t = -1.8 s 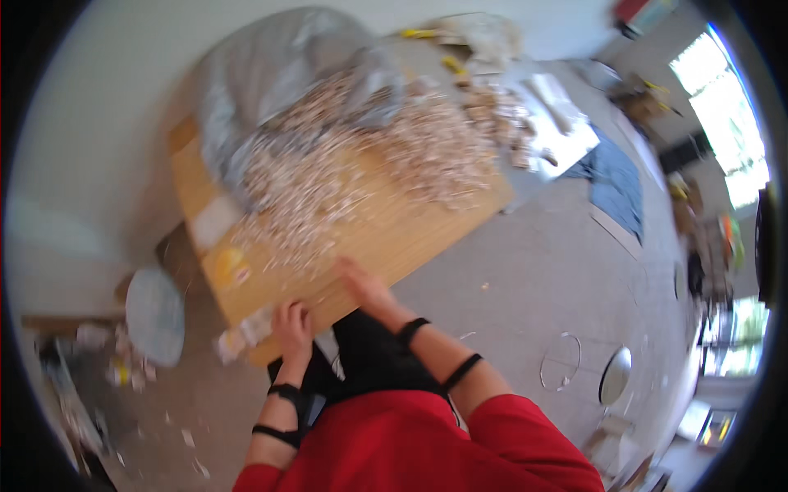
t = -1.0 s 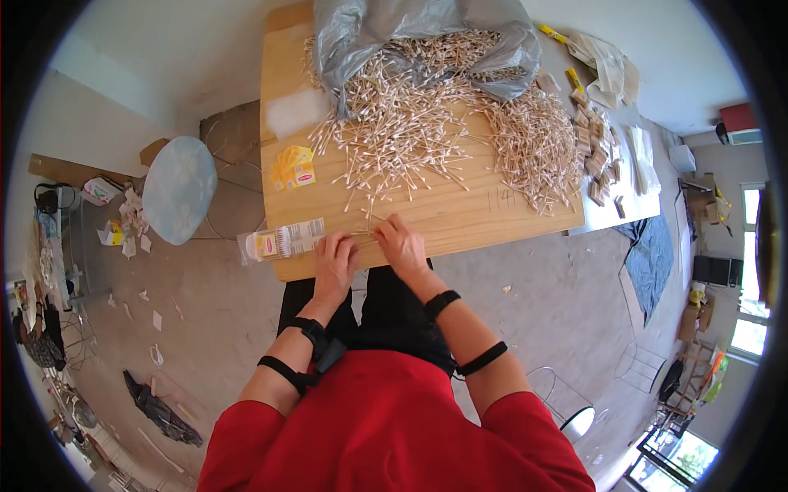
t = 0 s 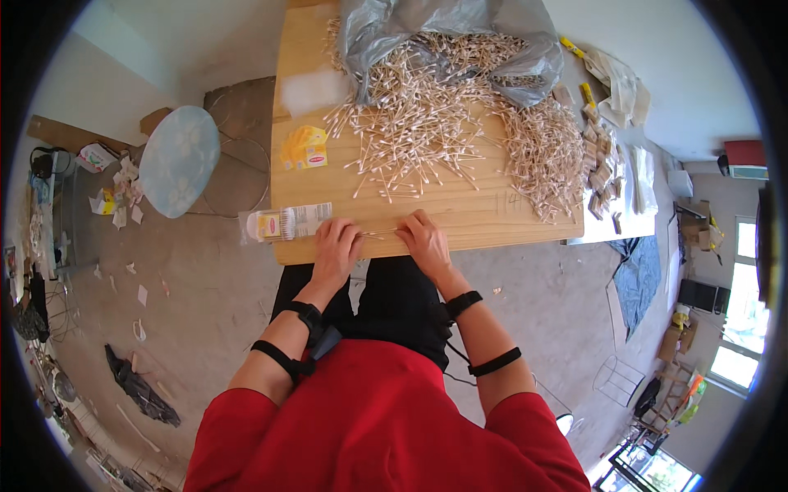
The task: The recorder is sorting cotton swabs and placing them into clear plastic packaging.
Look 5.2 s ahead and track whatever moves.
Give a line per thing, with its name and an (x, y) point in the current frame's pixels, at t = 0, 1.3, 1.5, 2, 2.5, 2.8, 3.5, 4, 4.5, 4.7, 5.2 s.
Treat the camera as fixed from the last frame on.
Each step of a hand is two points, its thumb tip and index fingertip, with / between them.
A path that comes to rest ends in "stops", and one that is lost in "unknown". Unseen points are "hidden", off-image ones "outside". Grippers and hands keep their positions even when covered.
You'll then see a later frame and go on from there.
left hand: (361, 240)/(359, 231) (369, 244)/(368, 237) (369, 241)/(370, 226) (369, 244)/(372, 221) (366, 245)/(373, 220) (367, 246)/(372, 221) (366, 244)/(369, 218) (368, 245)/(372, 218) stops
right hand: (398, 231)/(404, 228) (383, 215)/(389, 212) (380, 217)/(386, 212) (393, 212)/(397, 209) (392, 193)/(394, 191) (397, 190)/(402, 188) (367, 187)/(374, 185) (392, 192)/(399, 194) (399, 204)/(403, 205) (390, 198)/(392, 197) (384, 180)/(384, 177)

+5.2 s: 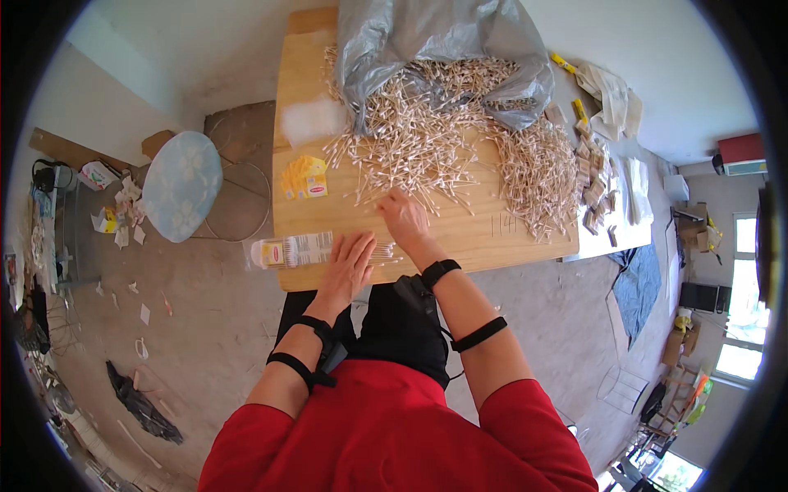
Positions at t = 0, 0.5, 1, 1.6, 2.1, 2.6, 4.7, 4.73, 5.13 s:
left hand: (369, 269)/(373, 240) (371, 268)/(374, 238) (369, 267)/(374, 239) (367, 269)/(372, 240) (367, 268)/(370, 238) (363, 267)/(348, 225) (362, 236)/(349, 211) stops
right hand: (383, 208)/(383, 205) (376, 204)/(382, 203) (378, 195)/(383, 194) (382, 225)/(385, 222) (389, 209)/(391, 209) (412, 236)/(412, 229) (396, 237)/(395, 220) (398, 237)/(397, 221) (390, 237)/(384, 223)

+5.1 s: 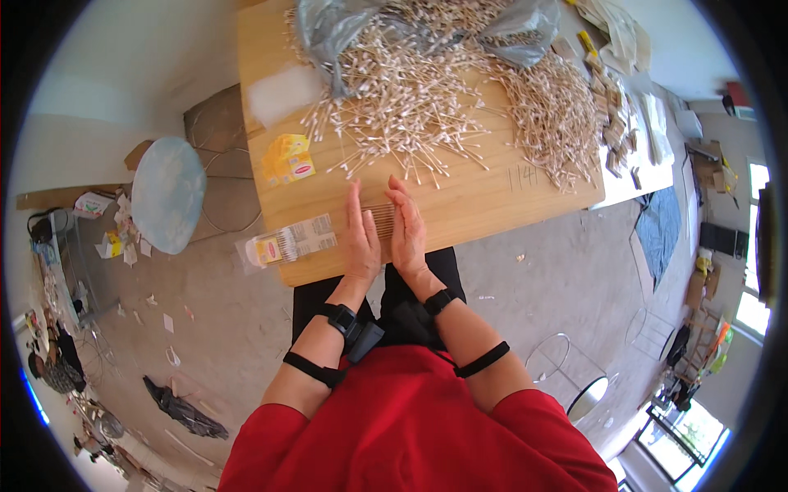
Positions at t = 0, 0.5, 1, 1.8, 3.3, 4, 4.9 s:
small bunch of cotton swabs: (380, 221) (328, 232) (320, 233) stops
left hand: (368, 210)/(353, 182) (311, 222)/(294, 197) (330, 302)/(320, 272) (347, 288)/(317, 248) (325, 275)/(327, 252) (326, 272)/(327, 250) (327, 267)/(326, 249)
right hand: (398, 207)/(389, 191) (348, 214)/(341, 194) (334, 251)/(327, 211) stops

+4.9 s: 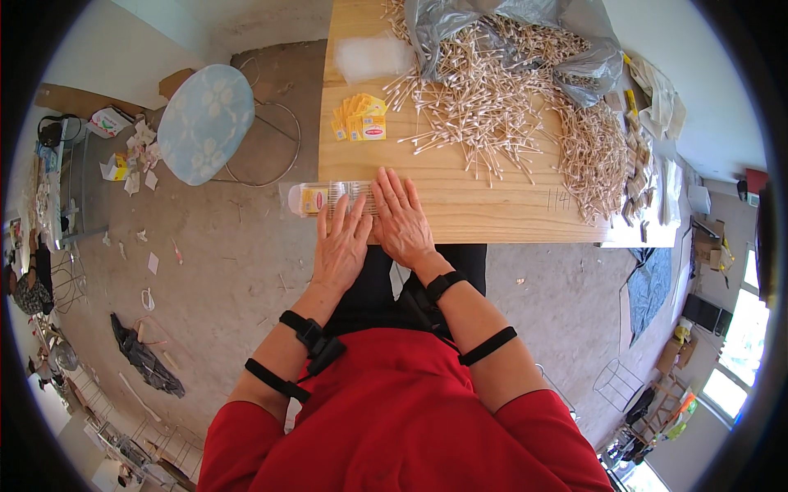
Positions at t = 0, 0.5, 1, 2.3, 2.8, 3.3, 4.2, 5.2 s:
small bunch of cotton swabs: (362, 197) (366, 201) (368, 202) hidden hidden hidden (355, 197) (342, 197)
left hand: (362, 235)/(366, 217) (360, 221)/(361, 192) (365, 224)/(365, 192) (383, 250)/(369, 191) (379, 255)/(367, 191) (379, 254)/(368, 191) (348, 236)/(326, 182) (349, 245)/(326, 184)
right hand: (376, 219)/(377, 181) (376, 220)/(376, 182) (375, 219)/(375, 181) (377, 214)/(374, 181) (375, 212)/(374, 181) (376, 213)/(374, 180) (380, 211)/(379, 179) (356, 213)/(350, 181)

